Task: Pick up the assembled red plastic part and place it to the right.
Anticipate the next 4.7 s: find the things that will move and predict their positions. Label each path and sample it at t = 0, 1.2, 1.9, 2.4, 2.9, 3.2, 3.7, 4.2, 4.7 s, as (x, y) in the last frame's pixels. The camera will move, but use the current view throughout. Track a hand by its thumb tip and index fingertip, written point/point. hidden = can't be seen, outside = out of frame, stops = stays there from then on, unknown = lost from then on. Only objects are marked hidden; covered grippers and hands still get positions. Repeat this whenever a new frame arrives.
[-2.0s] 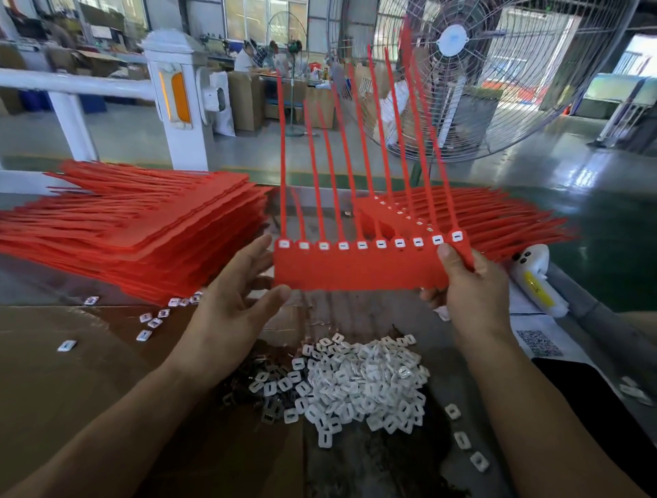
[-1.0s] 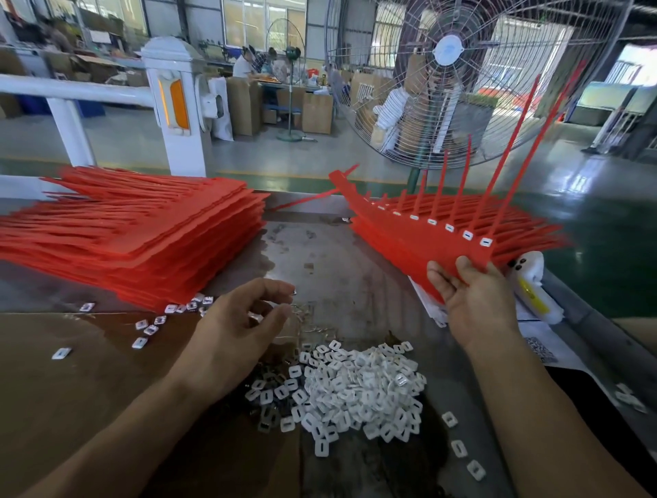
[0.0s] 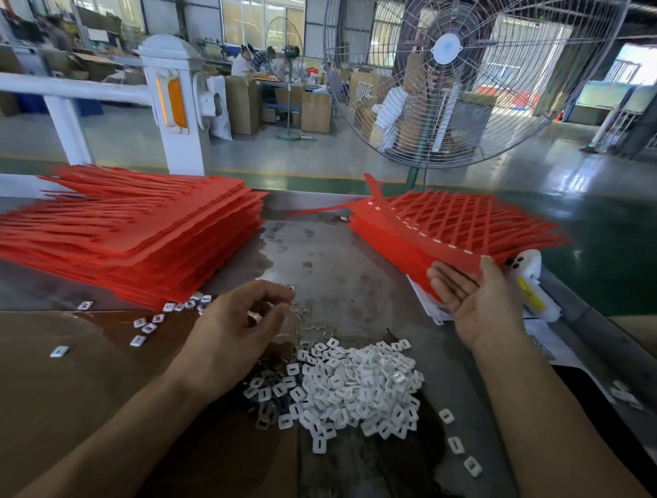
red plastic seal strip with white inserts: (413, 238) (303, 284) (339, 238) (431, 243) (320, 297) (304, 282) (297, 259) (342, 237) (424, 244)
left hand: (286, 306)/(295, 296) (251, 270)/(253, 274) (266, 271)/(267, 246) (270, 284)/(280, 263) (322, 324)/(301, 274) (244, 270)/(256, 280) (223, 252)/(236, 262) (252, 263)/(257, 251) (256, 275)/(267, 259)
right hand: (481, 256)/(445, 264) (364, 303)/(345, 308) (395, 269)/(389, 262) (435, 264)/(438, 279) (371, 288)/(369, 300) (370, 284)/(364, 285) (374, 266)/(366, 254) (400, 257)/(398, 250) (450, 270)/(451, 280)

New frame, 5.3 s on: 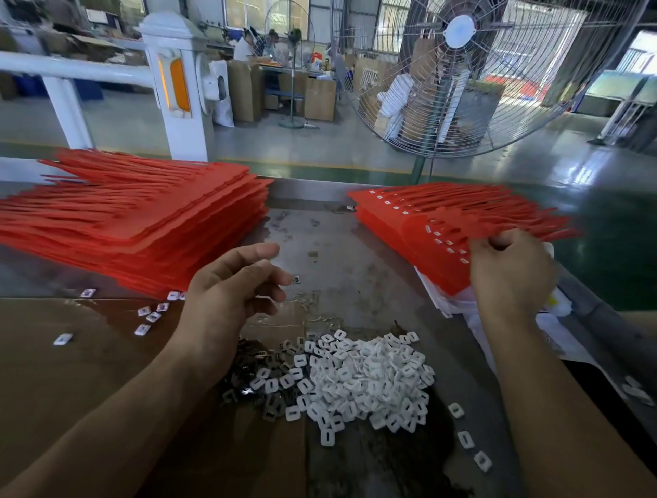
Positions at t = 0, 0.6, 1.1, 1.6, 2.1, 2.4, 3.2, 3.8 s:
red plastic seal strip with white inserts: (433, 232) (415, 216) (425, 222) stops
left hand: (264, 267)/(276, 252) (261, 269)/(274, 258) (261, 270)/(275, 262) (217, 232)/(236, 238) (194, 217)/(214, 217) (179, 215)/(210, 223) (196, 224)/(224, 229) (165, 222)/(211, 219)
right hand: (478, 233)/(482, 242) (395, 229)/(381, 210) (393, 237)/(393, 215) (341, 303)/(345, 285) (360, 292)/(353, 289) stops

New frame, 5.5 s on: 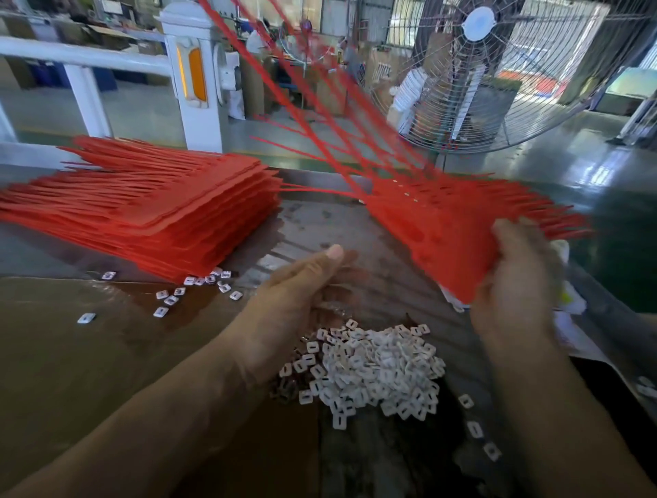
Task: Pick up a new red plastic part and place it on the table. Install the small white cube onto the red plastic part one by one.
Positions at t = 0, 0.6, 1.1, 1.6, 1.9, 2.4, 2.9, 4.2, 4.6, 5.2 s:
plain red plastic seal strip: (452, 241) (372, 261) (386, 262) (337, 270) (346, 284) (343, 296) (335, 302) (342, 303) stops
left hand: (334, 254)/(361, 259) (309, 252)/(327, 246) (282, 241)/(302, 231) (254, 230)/(264, 243) (275, 257)/(285, 239) (270, 280)/(268, 249) (270, 289)/(269, 260) (295, 283)/(301, 266) (305, 283)/(311, 275) (305, 280)/(307, 264)
right hand: (490, 224)/(492, 215) (456, 218)/(431, 228) (487, 221)/(491, 259) (424, 258)/(423, 270) (426, 274)/(421, 280) (410, 303)/(421, 301) (377, 289)/(379, 280) (314, 273)/(310, 284) (312, 271)/(306, 280) (312, 268)/(306, 276)

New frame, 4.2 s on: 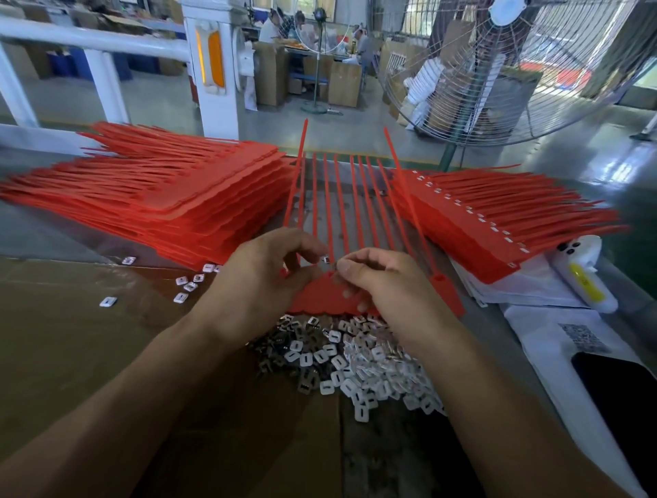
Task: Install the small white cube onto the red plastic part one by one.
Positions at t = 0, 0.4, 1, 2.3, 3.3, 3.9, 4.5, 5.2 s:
left hand: (318, 270)/(325, 253) (329, 270)/(336, 263) (329, 268)/(332, 252) (280, 267)/(287, 262) (278, 272)/(291, 266) (283, 274)/(299, 265) (284, 274)/(295, 270) (290, 263)/(298, 261)
right hand: (338, 261)/(333, 272) (336, 259)/(329, 268) (337, 255)/(330, 263) (337, 284)/(339, 291) (342, 281)/(344, 286) (339, 283)/(342, 287) (268, 340)/(271, 322) (303, 292)/(301, 292)

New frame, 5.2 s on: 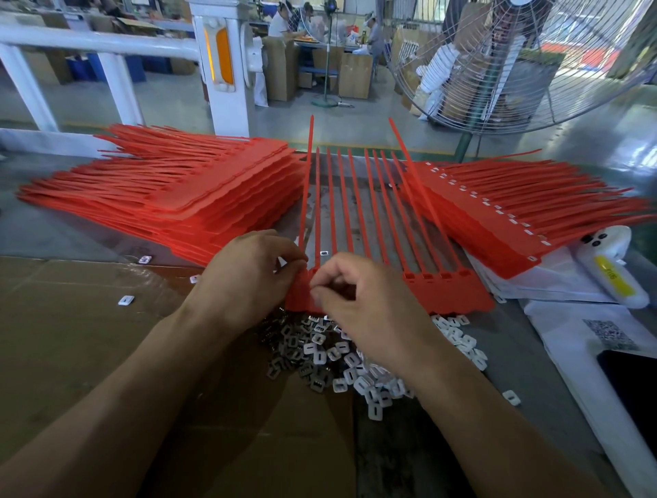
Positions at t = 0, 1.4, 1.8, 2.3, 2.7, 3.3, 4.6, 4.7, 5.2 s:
small metal locking insert: hidden (339, 255) (319, 270) stops
small metal locking insert: hidden hidden hidden hidden hidden hidden (339, 252) (341, 253) (352, 257)
left hand: (301, 260)/(309, 258) (329, 258)/(329, 252) (318, 266)/(319, 262) (320, 266)/(322, 263) (296, 263)/(323, 261) (297, 259)/(319, 254) (322, 251)/(334, 246) (340, 258)/(343, 253) (356, 265)/(352, 257)
right hand: (313, 290)/(311, 290) (361, 234)/(344, 254) (357, 255)/(350, 267) (357, 258)/(351, 271) (331, 286)/(324, 283) (303, 313)/(302, 319) (344, 250)/(346, 248) (355, 243)/(358, 240) (359, 237)/(358, 238)

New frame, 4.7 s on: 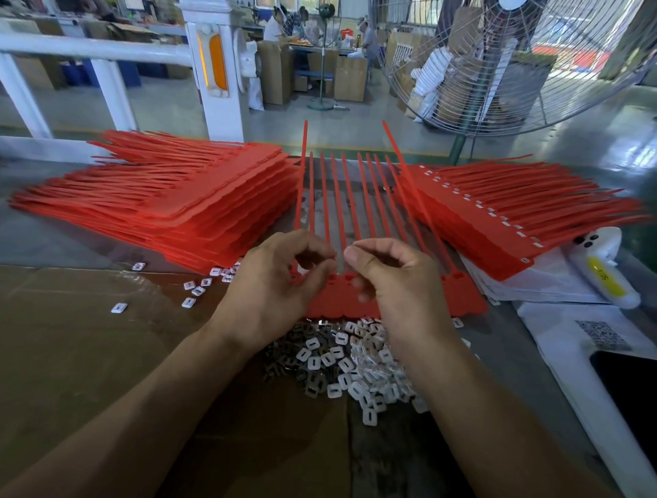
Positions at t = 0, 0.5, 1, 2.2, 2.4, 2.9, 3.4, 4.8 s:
small metal locking insert: (333, 259) (345, 263) (331, 277) hidden hidden hidden (325, 277) (325, 277)
left hand: (332, 264)/(336, 259) (349, 272)/(344, 263) (331, 271)/(329, 266) (331, 281)/(339, 268) (324, 277)/(339, 268) (311, 283)/(331, 275) (295, 262)/(317, 258) (322, 287)/(323, 263)
right hand: (347, 249)/(350, 246) (352, 243)/(350, 243) (380, 247)/(370, 244) (364, 260)/(355, 265) (363, 259)/(354, 267) (314, 312)/(313, 313) (287, 324)/(289, 327) (350, 259)/(347, 261)

